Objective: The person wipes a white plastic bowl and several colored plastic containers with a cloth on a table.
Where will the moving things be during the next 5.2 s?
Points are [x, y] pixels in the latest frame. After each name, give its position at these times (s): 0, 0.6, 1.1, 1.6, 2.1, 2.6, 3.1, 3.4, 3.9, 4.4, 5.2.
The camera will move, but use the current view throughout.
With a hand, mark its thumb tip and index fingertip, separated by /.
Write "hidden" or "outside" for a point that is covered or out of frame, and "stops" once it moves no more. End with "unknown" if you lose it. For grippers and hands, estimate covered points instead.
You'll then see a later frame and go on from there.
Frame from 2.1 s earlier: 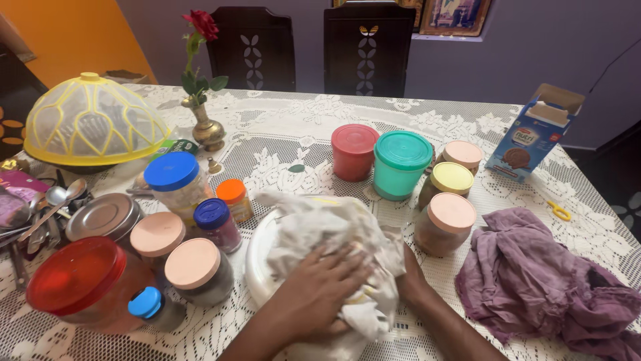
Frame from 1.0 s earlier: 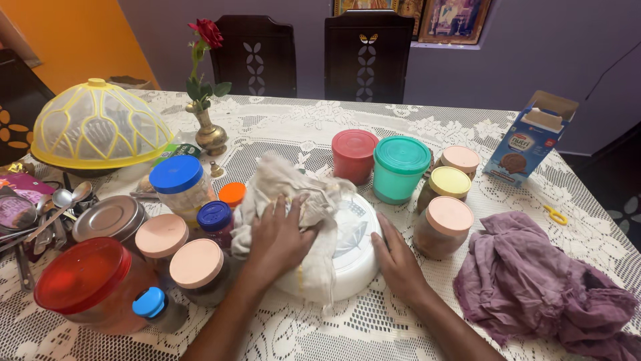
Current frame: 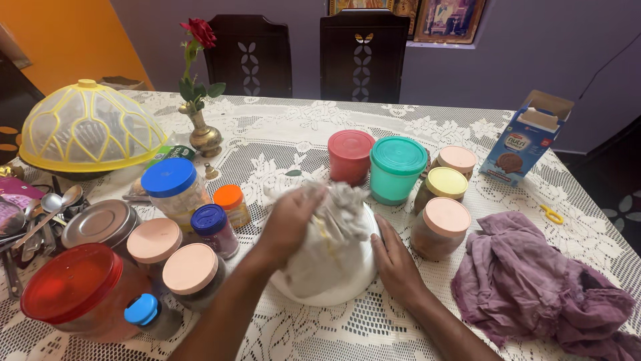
white plastic bowl: [322, 251] [319, 244] [317, 241] [321, 242] [325, 247] [327, 247] [324, 248] [315, 241] [316, 240] [324, 249] [319, 242]
off-white cloth with yellow stripe: [325, 233] [339, 239] [360, 263] [315, 248] [308, 231] [295, 217] [293, 219] [338, 251] [329, 261] [303, 247] [316, 255]
left hand: [319, 189]/[325, 196] [367, 272]/[365, 238] [364, 297]/[370, 270] [360, 249]/[337, 214] [328, 222]/[321, 213] [314, 204]/[308, 205] [303, 201]/[295, 194] [361, 280]/[361, 255] [355, 276]/[358, 241] [331, 241]/[329, 235] [333, 248]/[336, 228]
right hand: [376, 235]/[377, 214] [378, 239]/[377, 218] [370, 261]/[379, 220] [381, 238]/[380, 216] [382, 239]/[382, 218] [382, 238]/[383, 216] [381, 238]/[380, 217] [374, 255]/[379, 227] [379, 244]/[383, 221] [381, 248]/[385, 222] [378, 250]/[379, 229]

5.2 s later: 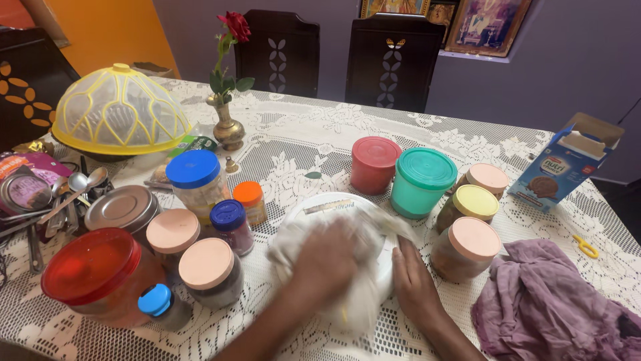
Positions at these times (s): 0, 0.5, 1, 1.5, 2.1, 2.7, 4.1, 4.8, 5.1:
off-white cloth with yellow stripe: [335, 261] [360, 265] [356, 262] [326, 235] [343, 253] [330, 243] [345, 237] [334, 224] [388, 256]
left hand: [353, 255]/[357, 236] [380, 281]/[381, 255] [377, 299]/[382, 270] [354, 237]/[354, 222] [365, 261]/[370, 239] [363, 244]/[355, 210] [363, 238]/[356, 196] [341, 221]/[331, 192] [394, 275]/[405, 236]
right hand: [396, 261]/[398, 240] [393, 265]/[397, 241] [392, 268]/[404, 237] [400, 250]/[400, 228] [404, 265]/[405, 242] [406, 253]/[406, 232] [406, 247]/[406, 227] [409, 243]/[406, 222] [403, 260]/[402, 239]

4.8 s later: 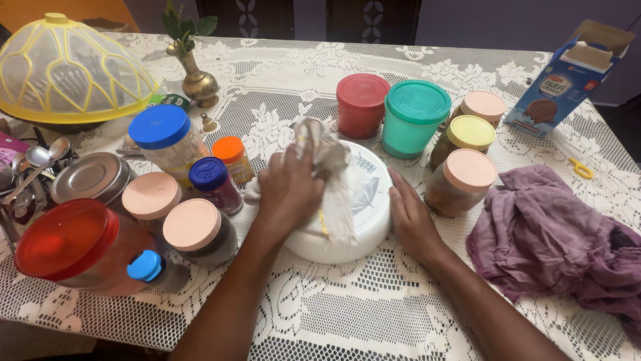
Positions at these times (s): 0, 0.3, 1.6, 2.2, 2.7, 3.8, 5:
white plastic bowl: [334, 203] [323, 199] [338, 207] [255, 50] [275, 116] [266, 112] [266, 112]
off-white cloth with yellow stripe: [316, 180] [373, 207] [302, 183] [337, 209] [326, 205] [390, 212] [443, 202]
left hand: [323, 177]/[309, 147] [380, 226]/[390, 185] [303, 182]/[276, 152] [334, 204]/[316, 183] [320, 202]/[302, 187] [359, 201]/[347, 185] [389, 217]/[389, 201]
right hand: [395, 192]/[392, 171] [390, 211]/[389, 190] [383, 149]/[382, 170] [288, 90]/[290, 59] [300, 150]/[292, 136] [386, 234]/[393, 199] [438, 223]/[459, 194]

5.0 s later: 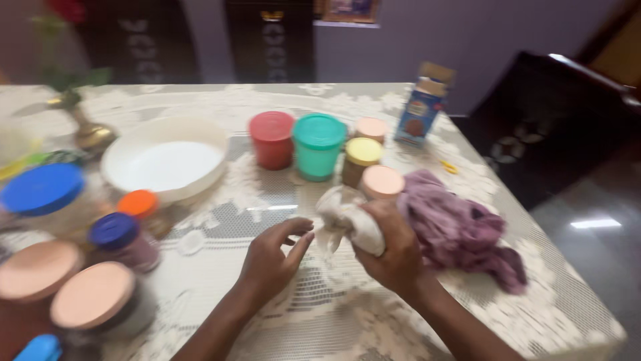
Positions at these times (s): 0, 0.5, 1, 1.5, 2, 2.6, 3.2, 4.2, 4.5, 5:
off-white cloth with yellow stripe: [348, 221] [512, 198] [419, 241] [378, 235] stops
purple cloth: [459, 229] [431, 208] [276, 257] [252, 258] [236, 236] [224, 240] [255, 238] [219, 241] [237, 268] [255, 252]
teal lidded plastic container: [319, 145] [319, 145] [319, 145] [319, 145] [319, 145] [319, 145] [319, 145] [319, 145] [319, 145] [301, 139]
left hand: [313, 241]/[311, 225] [436, 232]/[443, 205] [248, 243]/[242, 212] [265, 238]/[264, 219] [251, 229]/[259, 199] [252, 245]/[237, 219] outside [190, 232]/[160, 212] [270, 152]/[215, 113] [322, 148]/[272, 107]
right hand: [356, 238]/[366, 208] [508, 196]/[529, 184] [392, 238]/[415, 200] [253, 236]/[259, 203] [268, 240]/[280, 193] [276, 226]/[286, 182] [280, 224]/[291, 181] [231, 231]/[241, 184] [241, 262]/[242, 210] [248, 259]/[256, 208]

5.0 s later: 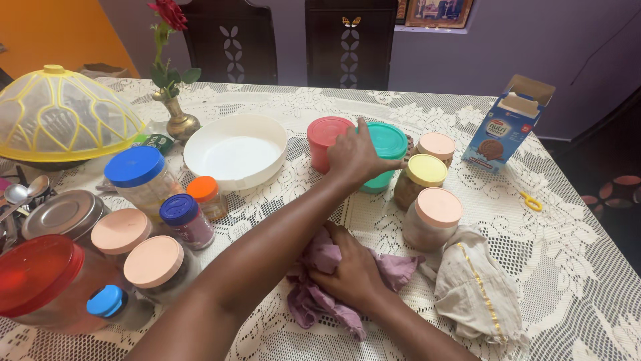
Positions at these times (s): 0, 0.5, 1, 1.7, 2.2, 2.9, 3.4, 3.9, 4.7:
purple cloth: [335, 281] [324, 290] [374, 236] [377, 244] [374, 245] [369, 247] [335, 290] [334, 282] [364, 224]
teal lidded plastic container: [384, 155] [322, 175] [307, 218] [301, 215] [297, 215] [296, 211] [390, 160] [392, 169] [392, 169]
small red lidded plastic container: [327, 141] [327, 141] [327, 141] [327, 141] [327, 141] [327, 141] [327, 141] [350, 140] [294, 221]
left hand: [405, 167]/[357, 118] [342, 195]/[287, 132] [318, 242]/[273, 182] [328, 253]/[265, 195] [329, 257]/[259, 194] [317, 225]/[274, 185] [411, 172]/[364, 128] [360, 155]/[323, 125] [329, 242]/[293, 193]
right hand: [310, 270]/[326, 219] [318, 296]/[328, 243] [371, 228]/[383, 210] [372, 231]/[394, 209] [370, 232]/[392, 210] [371, 238]/[390, 212] [327, 299]/[328, 253] [330, 290]/[332, 240] [363, 235]/[377, 197]

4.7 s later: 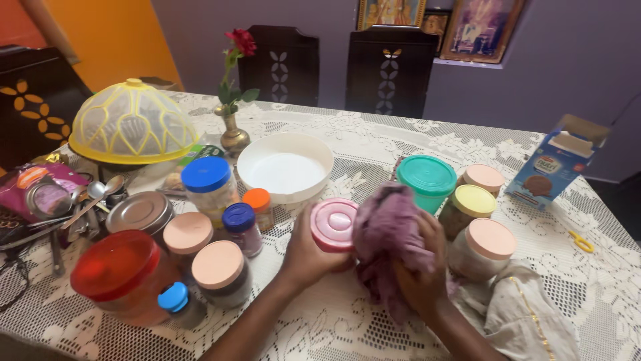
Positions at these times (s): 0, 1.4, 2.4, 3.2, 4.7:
purple cloth: [391, 241] [346, 264] [349, 297] [351, 227] [368, 197]
small red lidded plastic container: [335, 231] [314, 215] [301, 232] [330, 252] [339, 244]
left hand: [355, 256]/[322, 205] [313, 219]/[298, 203] [265, 230]/[282, 206] [301, 231]/[314, 211] [330, 203]/[326, 193]
right hand: [388, 252]/[405, 215] [334, 263]/[336, 249] [356, 261]/[354, 250] [346, 211]/[340, 199] [312, 272]/[348, 212]

